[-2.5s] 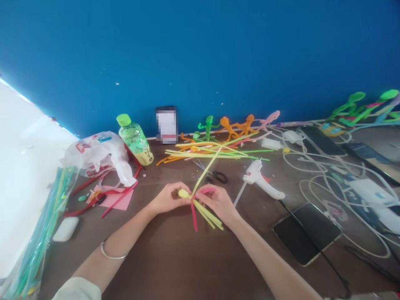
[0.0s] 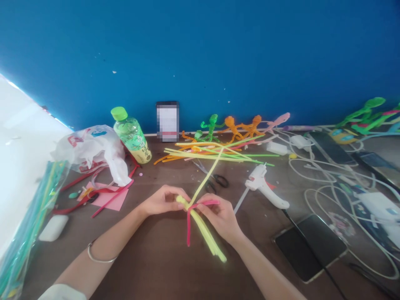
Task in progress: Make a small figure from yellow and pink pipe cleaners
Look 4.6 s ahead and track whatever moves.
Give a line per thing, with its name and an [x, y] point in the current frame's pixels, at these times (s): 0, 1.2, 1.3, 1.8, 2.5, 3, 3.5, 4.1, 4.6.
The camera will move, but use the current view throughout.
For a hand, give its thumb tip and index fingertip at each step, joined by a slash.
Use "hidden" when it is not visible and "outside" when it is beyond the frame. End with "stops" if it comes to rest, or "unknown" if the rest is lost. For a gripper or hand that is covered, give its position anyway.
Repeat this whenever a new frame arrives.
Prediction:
yellow and pink pipe cleaner figure: [192, 210] [190, 200] [191, 209] [193, 213] [190, 212] [187, 215] [187, 215] [186, 214] [185, 196]
single yellow pipe cleaner: hidden hidden hidden [203, 115] [199, 145] [231, 142] [223, 137] [215, 139] hidden
left hand: [184, 208]/[190, 202] [181, 200]/[184, 192] [182, 207]/[187, 200] [184, 213]/[189, 205] [183, 210]/[188, 203] [181, 210]/[187, 203] [179, 211]/[185, 204] [179, 210]/[186, 203] [175, 197]/[179, 188]
right hand: [198, 204]/[198, 206] [233, 183]/[217, 180] [225, 183]/[216, 176] [214, 180]/[204, 168] [216, 168]/[213, 165] [216, 169]/[220, 163] [226, 136]/[232, 134] [229, 133]/[235, 127] [225, 144]/[227, 140]

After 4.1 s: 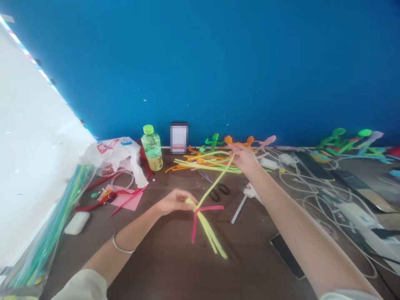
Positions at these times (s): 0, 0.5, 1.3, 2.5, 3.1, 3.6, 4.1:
yellow and pink pipe cleaner figure: [198, 212] [197, 197] [198, 201] [194, 204] [194, 204] [197, 203] [198, 204]
left hand: [193, 208]/[197, 204] [189, 197]/[191, 191] [192, 197]/[194, 187] [191, 197]/[192, 190] [191, 197]/[191, 191] [191, 198]/[189, 191] [194, 203]/[192, 194]
right hand: [230, 149]/[235, 145] [228, 157]/[229, 154] [210, 199]/[208, 199] [209, 205]/[208, 205] [208, 205]/[207, 205] [216, 200]/[215, 193] [200, 210]/[197, 207]

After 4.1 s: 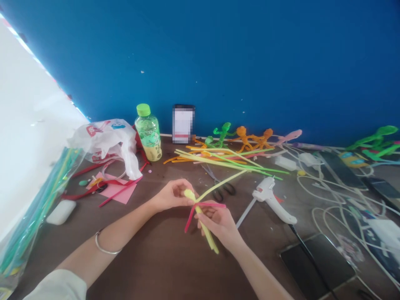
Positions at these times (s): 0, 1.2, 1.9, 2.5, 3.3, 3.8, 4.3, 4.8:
yellow and pink pipe cleaner figure: [197, 206] [196, 205] [195, 194] [195, 192] [196, 194] [200, 199] stops
left hand: [193, 204]/[191, 193] [194, 205]/[191, 199] [192, 194]/[190, 191] [191, 192]/[188, 190] [193, 192]/[186, 189] [195, 199]/[194, 189] stops
right hand: [199, 213]/[196, 208] [198, 212]/[196, 207] [234, 197]/[221, 191] [234, 204]/[228, 192] [197, 205]/[195, 206] [203, 204]/[200, 203] stops

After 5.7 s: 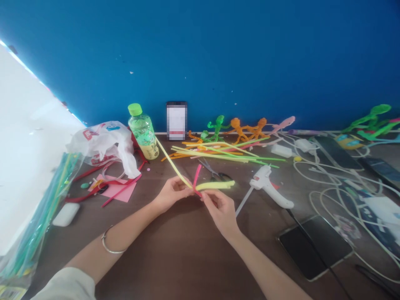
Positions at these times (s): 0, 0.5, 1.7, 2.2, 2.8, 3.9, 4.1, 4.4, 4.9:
yellow and pink pipe cleaner figure: [195, 188] [195, 188] [190, 178] [184, 176] stops
black-handled scissors: [215, 174] [215, 174] [224, 170] [212, 188] [214, 191] [214, 196] stops
left hand: [193, 191]/[191, 186] [193, 191]/[191, 186] [186, 182]/[183, 178] [183, 178]/[180, 176] stops
right hand: [202, 195]/[201, 195] [200, 196]/[198, 197] [227, 181]/[228, 178] [221, 196]/[221, 189] [223, 198]/[224, 192] [219, 196]/[223, 211] stops

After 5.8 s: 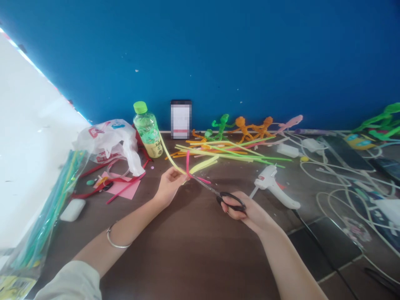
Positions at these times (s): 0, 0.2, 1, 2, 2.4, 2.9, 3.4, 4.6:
yellow and pink pipe cleaner figure: [189, 174] [189, 174] [189, 174] [188, 173] [186, 172] [185, 171] [191, 176] [200, 191]
black-handled scissors: [219, 195] [219, 195] [221, 195] [229, 192] [223, 184] [225, 183] [221, 184] [224, 182]
left hand: [187, 176]/[184, 174] [186, 176]/[184, 174] [187, 175]/[183, 174] [186, 175]/[183, 173] [183, 172]/[181, 172] [183, 172]/[181, 172] [188, 176]/[188, 175] [197, 197]/[199, 181]
right hand: [223, 195]/[227, 211] [223, 195]/[227, 210] [225, 196]/[230, 211] [223, 189]/[225, 200] [225, 192]/[229, 190] [228, 191]/[232, 186] [223, 188]/[224, 188] [210, 191]/[208, 191]

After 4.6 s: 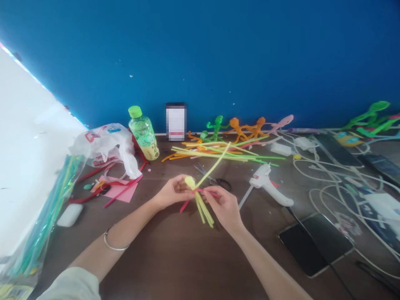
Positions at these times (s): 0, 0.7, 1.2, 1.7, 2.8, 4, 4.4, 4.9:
yellow and pink pipe cleaner figure: [196, 192] [194, 184] [201, 180] [183, 178] [184, 178] [185, 182] stops
left hand: [193, 198]/[194, 181] [192, 188]/[189, 182] [196, 196]/[198, 197] [185, 178]/[190, 183] [183, 176]/[179, 186] [186, 180]/[188, 191] [183, 179]/[188, 185] [183, 178]/[186, 180]
right hand: [205, 192]/[204, 192] [199, 194]/[196, 193] [201, 192]/[199, 190] [199, 197]/[194, 197] [205, 187]/[199, 183] [199, 184]/[194, 183] [199, 183]/[194, 182] [197, 187]/[193, 181]

